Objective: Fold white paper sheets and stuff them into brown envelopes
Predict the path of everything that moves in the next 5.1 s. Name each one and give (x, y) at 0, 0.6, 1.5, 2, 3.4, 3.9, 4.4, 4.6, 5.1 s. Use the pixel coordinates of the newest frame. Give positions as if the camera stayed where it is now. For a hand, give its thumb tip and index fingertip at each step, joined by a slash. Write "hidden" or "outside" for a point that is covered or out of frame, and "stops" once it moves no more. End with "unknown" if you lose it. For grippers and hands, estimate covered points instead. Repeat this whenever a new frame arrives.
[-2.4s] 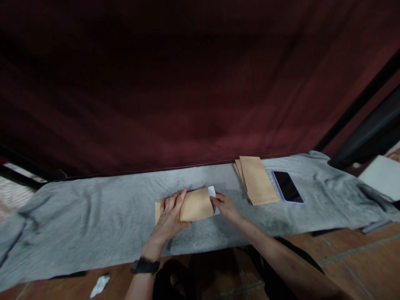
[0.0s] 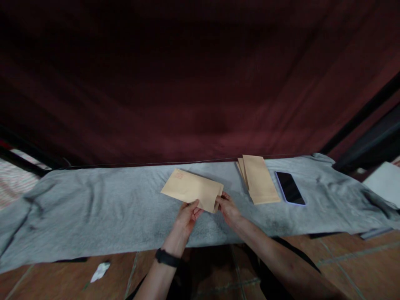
brown envelope: (192, 190) (192, 190) (191, 191) (190, 188) (193, 190) (191, 187) (191, 197) (189, 197) (193, 200)
right hand: (213, 197)/(213, 194) (217, 197)/(213, 189) (212, 212)/(204, 204) (209, 214)/(204, 205) (201, 219)/(196, 210) (204, 212)/(200, 201) (212, 206)/(214, 213) (215, 205)/(211, 203) (215, 204)/(212, 193)

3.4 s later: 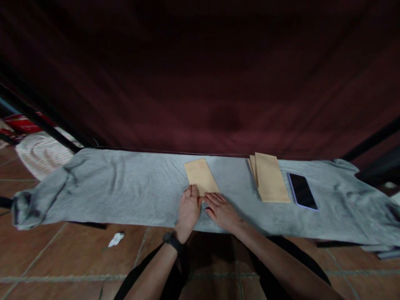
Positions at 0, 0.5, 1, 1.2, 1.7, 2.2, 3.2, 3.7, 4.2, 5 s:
brown envelope: (202, 180) (201, 176) (200, 186) (199, 186) (202, 189) (207, 189) (267, 176) stops
smartphone in purple case: (302, 191) (302, 191) (302, 191) (302, 191) (302, 191) (302, 191) (302, 191) (298, 185) (259, 178) (222, 179)
left hand: (199, 198)/(197, 186) (208, 192)/(196, 176) (217, 196)/(219, 186) (215, 193)/(218, 184) (184, 182)/(180, 179) (188, 172)/(187, 171) (209, 181)/(205, 179) (216, 186)/(213, 184) (229, 183)/(233, 181) (215, 176)/(227, 180)
right hand: (209, 207)/(204, 198) (212, 201)/(208, 190) (220, 197)/(221, 203) (222, 196)/(219, 194) (222, 196)/(220, 185) (231, 193)/(229, 191) (302, 192)/(310, 197) (288, 187)/(309, 186) (253, 182)/(258, 174) unknown

